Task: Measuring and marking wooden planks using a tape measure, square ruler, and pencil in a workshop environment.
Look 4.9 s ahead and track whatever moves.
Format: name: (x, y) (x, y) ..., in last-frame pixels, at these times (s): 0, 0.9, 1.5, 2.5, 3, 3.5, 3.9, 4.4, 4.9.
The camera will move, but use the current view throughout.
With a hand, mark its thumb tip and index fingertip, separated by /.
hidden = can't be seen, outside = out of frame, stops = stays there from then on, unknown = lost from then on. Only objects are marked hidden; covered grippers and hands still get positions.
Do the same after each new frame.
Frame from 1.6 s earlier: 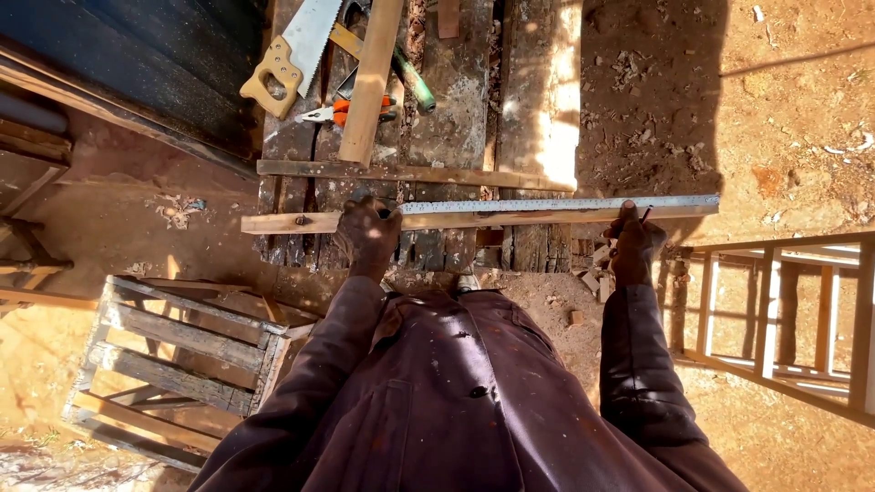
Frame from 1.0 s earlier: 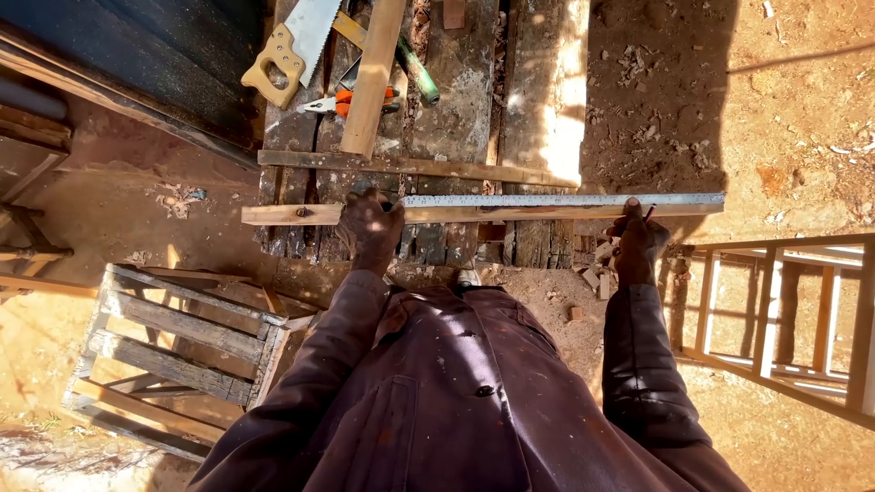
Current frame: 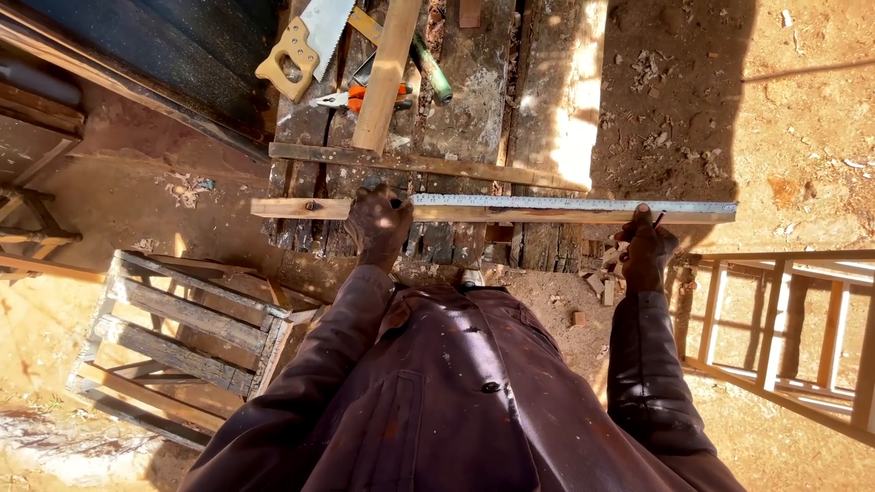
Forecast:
tape measure with black case: (399, 204) (218, 227) (227, 227) (336, 266) (409, 242) (386, 236) (344, 251) (334, 256) (336, 255)
red pencil: (659, 219) (659, 220) hidden hidden (471, 232) (459, 236) (450, 239) (439, 243) (434, 247)
left hand: (408, 203)/(394, 201) (236, 202)/(227, 202) (225, 199)/(217, 203) (346, 260)/(348, 254) unknown
right hand: (642, 203)/(625, 227) (639, 206)/(630, 219) (644, 225)/(637, 219) (554, 232)/(550, 237) (448, 240)/(444, 249) (435, 221)/(437, 253) (436, 238)/(432, 252) (419, 247)/(419, 252) (419, 239)/(413, 256)

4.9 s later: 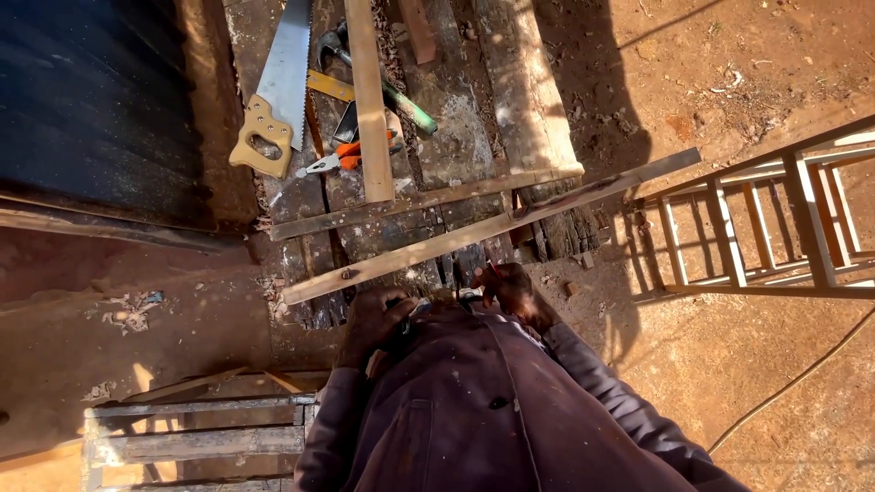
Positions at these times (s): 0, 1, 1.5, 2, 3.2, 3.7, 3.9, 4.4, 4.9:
tape measure with black case: (402, 314) (373, 304) (356, 279) (372, 293) (377, 295) (373, 295) (376, 296) (377, 295) (418, 302)
red pencil: (492, 272) (511, 284) (521, 283) (513, 283) (513, 281) (509, 281) (510, 282) (517, 277) (529, 260)
left hand: (418, 298)/(412, 304) (376, 270)/(378, 274) (341, 246)/(344, 250) (367, 260)/(367, 266) (374, 261)/(373, 266) (374, 263)/(371, 267) (374, 264)/(371, 268) (374, 260)/(370, 267) (421, 266)/(421, 273)
right hand: (477, 269)/(474, 287) (491, 277)/(492, 292) (504, 281)/(502, 293) (496, 281)/(494, 294) (493, 281)/(491, 298) (492, 281)/(490, 297) (492, 281)/(491, 297) (501, 276)/(498, 290) (511, 264)/(511, 276)

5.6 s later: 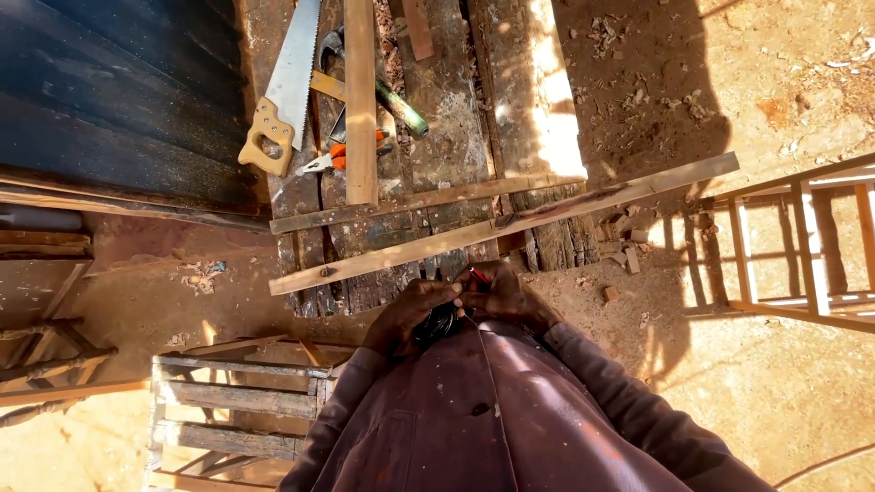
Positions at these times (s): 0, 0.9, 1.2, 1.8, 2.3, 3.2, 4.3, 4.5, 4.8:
tape measure with black case: (435, 321) (436, 322) (417, 319) (370, 282) (377, 273) (391, 248) stops
red pencil: (480, 276) (516, 254) (532, 246) (511, 202) (496, 196) (492, 197) (501, 202) stops
left hand: (462, 285)/(465, 299) (454, 298)/(454, 303) (431, 300)/(426, 294) (379, 257)/(373, 256) (382, 247)/(378, 246) (395, 241)/(390, 242) (397, 240)/(397, 239) stops
right hand: (450, 302)/(449, 288) (489, 272)/(493, 271) (502, 258)/(505, 257) (485, 217)/(488, 217) (476, 213)/(478, 212) (481, 216)/(481, 216) (479, 215)/(478, 211) (479, 212)/(479, 209) (479, 207)/(480, 208)

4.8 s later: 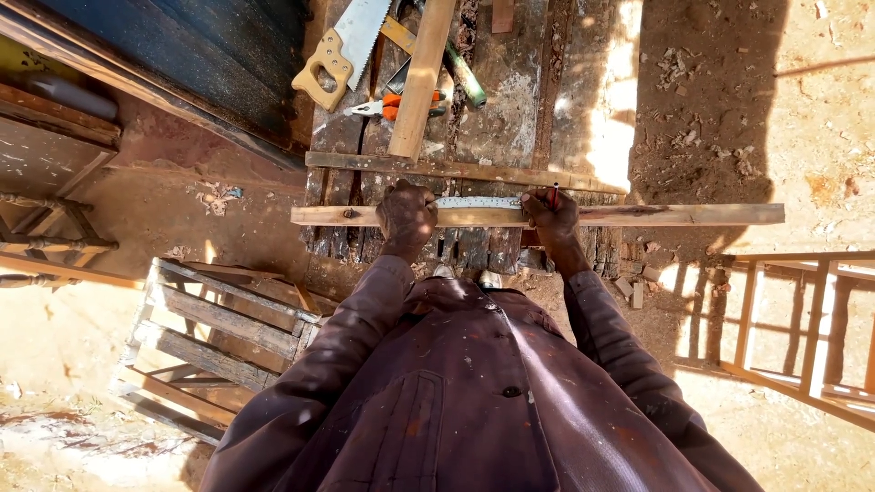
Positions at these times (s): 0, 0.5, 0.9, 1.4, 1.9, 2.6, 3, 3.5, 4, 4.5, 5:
red pencil: (554, 195) (514, 180) (497, 194) (488, 204) (483, 205) (483, 205) (483, 204) (484, 204) (483, 204) (492, 199) (492, 199)
right hand: (524, 193)/(524, 195) (512, 172)/(497, 185) (493, 179)/(478, 190) (468, 203)/(462, 199) (464, 203)/(459, 199) (463, 203)/(459, 201) (462, 202)/(457, 202) (465, 200)/(458, 198) (464, 200)/(458, 199) (472, 196)/(466, 196) (500, 194)/(488, 191)

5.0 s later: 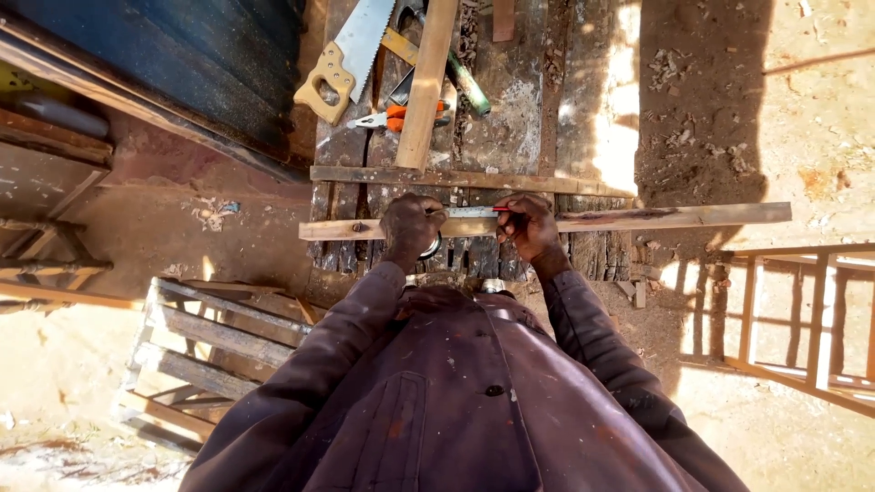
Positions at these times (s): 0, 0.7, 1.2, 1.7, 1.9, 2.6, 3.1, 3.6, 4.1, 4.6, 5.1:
tape measure with black case: (432, 235) (441, 228) (461, 216) (482, 214) (486, 218) (472, 257) (467, 261) (395, 271) (259, 256) (269, 256) (276, 259)
red pencil: (502, 209) (447, 309) (463, 288) (529, 275) (539, 266) (550, 212) (522, 219) (537, 229) (486, 208) (489, 212) (489, 215)
left hand: (440, 214)/(441, 208) (450, 209)/(444, 216) (464, 202)/(466, 209) (487, 208)/(487, 213) (488, 218)/(487, 211) (491, 236)/(490, 242) (491, 234)/(485, 241) (423, 259)/(414, 253) (284, 237)/(284, 227) stops
right hand: (509, 204)/(497, 201) (469, 312)/(459, 312) (478, 286)/(464, 288) (528, 277)/(528, 269) (543, 272)/(544, 263) (547, 225)/(543, 219) (520, 222)/(513, 212) (521, 239)/(523, 244) (469, 214)/(473, 220) (473, 215)/(475, 217) (469, 212)/(477, 213)

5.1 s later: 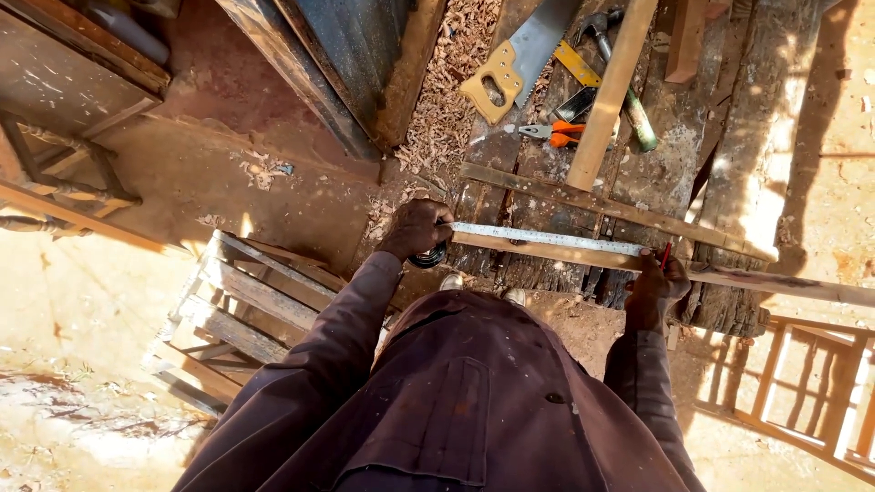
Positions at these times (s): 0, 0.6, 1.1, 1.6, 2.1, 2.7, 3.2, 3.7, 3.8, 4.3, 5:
red pencil: (664, 257) (667, 262) (581, 241) (502, 227) (505, 229) (494, 233) (493, 232) (494, 232) (493, 231) (529, 231) (517, 234)
right hand: (643, 249)/(649, 252) (652, 249)/(657, 252) (565, 234)/(560, 226) (492, 224)/(491, 218) (489, 228)/(486, 221) (476, 232)/(476, 227) (476, 231)/(475, 226) (474, 230)/(475, 226) (475, 229)/(476, 225) (510, 226)/(507, 223) (497, 231)/(495, 228)

